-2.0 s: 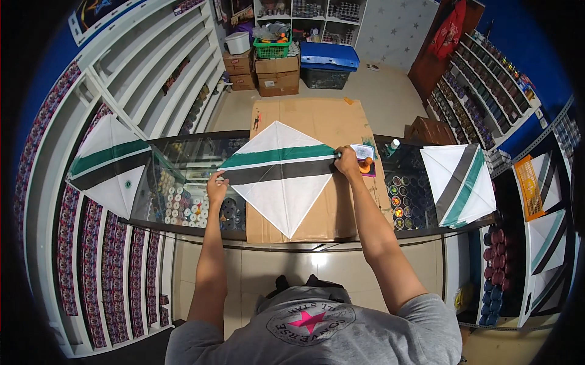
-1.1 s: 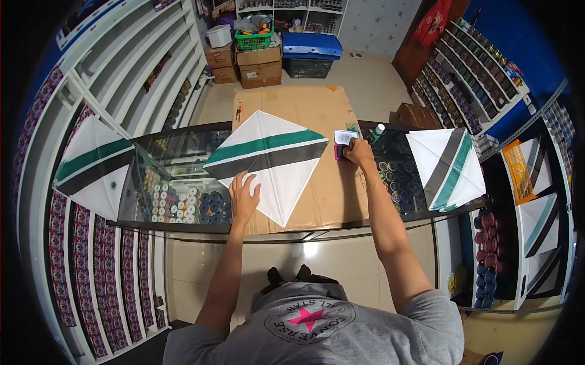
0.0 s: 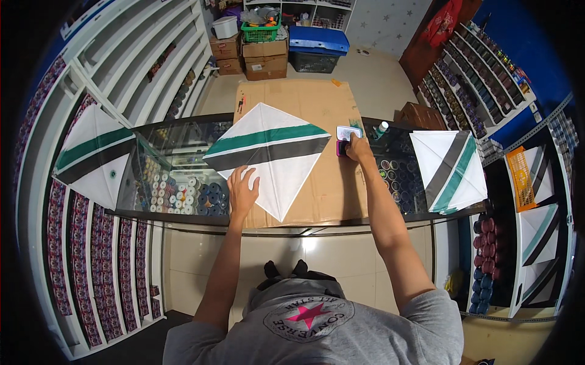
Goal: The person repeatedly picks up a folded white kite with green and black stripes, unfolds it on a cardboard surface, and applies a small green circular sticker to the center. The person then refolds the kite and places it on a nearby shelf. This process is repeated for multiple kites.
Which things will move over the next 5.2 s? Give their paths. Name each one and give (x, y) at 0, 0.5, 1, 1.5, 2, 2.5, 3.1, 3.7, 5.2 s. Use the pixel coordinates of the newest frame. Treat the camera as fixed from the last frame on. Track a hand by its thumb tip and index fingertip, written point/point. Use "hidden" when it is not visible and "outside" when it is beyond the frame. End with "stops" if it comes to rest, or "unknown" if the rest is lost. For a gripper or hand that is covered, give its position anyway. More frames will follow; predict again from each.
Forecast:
stamp with orange wooden handle: (347, 147) (343, 150) (311, 161) (288, 172) (286, 179) (287, 175) (327, 149) (348, 147) (354, 148)
right hand: (349, 146)/(353, 138) (344, 147)/(348, 146) (313, 162)/(317, 158) (289, 175)/(290, 165) (288, 179)/(288, 171) (289, 176)/(291, 168) (331, 149)/(334, 146) (349, 144)/(356, 143) (315, 139)/(318, 131)

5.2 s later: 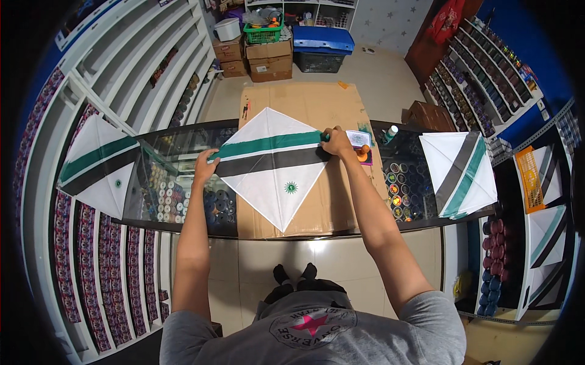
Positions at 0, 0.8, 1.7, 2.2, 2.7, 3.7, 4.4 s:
white kite with green and black stripes: (272, 162) (271, 162) (266, 117) (269, 112) (269, 113) (273, 116) (283, 121)
left hand: (218, 160)/(216, 151) (211, 163)/(212, 156) (181, 127)/(182, 122) (179, 122)/(181, 118) (179, 122)/(181, 119) (179, 121)/(182, 119) (191, 112)/(192, 109)
right hand: (322, 144)/(325, 135) (329, 140)/(325, 134) (356, 109)/(346, 100) (360, 106)/(353, 101) (358, 106)/(353, 101) (338, 93)/(338, 84) (312, 57)/(310, 45)

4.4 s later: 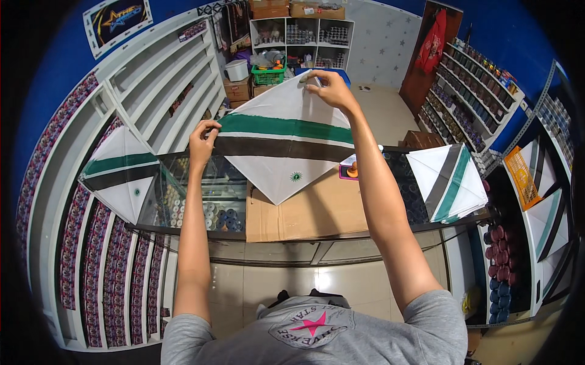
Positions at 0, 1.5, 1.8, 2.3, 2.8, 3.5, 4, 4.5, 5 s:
white kite with green and black stripes: (286, 139) (211, 170) (183, 179) (161, 183) (147, 186) (125, 189) (122, 181) (119, 174) (116, 174)
left hand: (216, 130)/(217, 127) (155, 141)/(154, 137) (131, 157)/(132, 152) (112, 170)/(113, 164) (101, 180)/(103, 175) (90, 187)/(92, 182) (89, 182)/(91, 176) stops
right hand: (306, 89)/(305, 81) (259, 121)/(256, 114) (225, 129)/(223, 122) (196, 133)/(193, 125) (176, 135)/(174, 128) (150, 138)/(147, 134) (145, 132)/(144, 127) (139, 127)/(137, 125) (133, 128)/(132, 126)

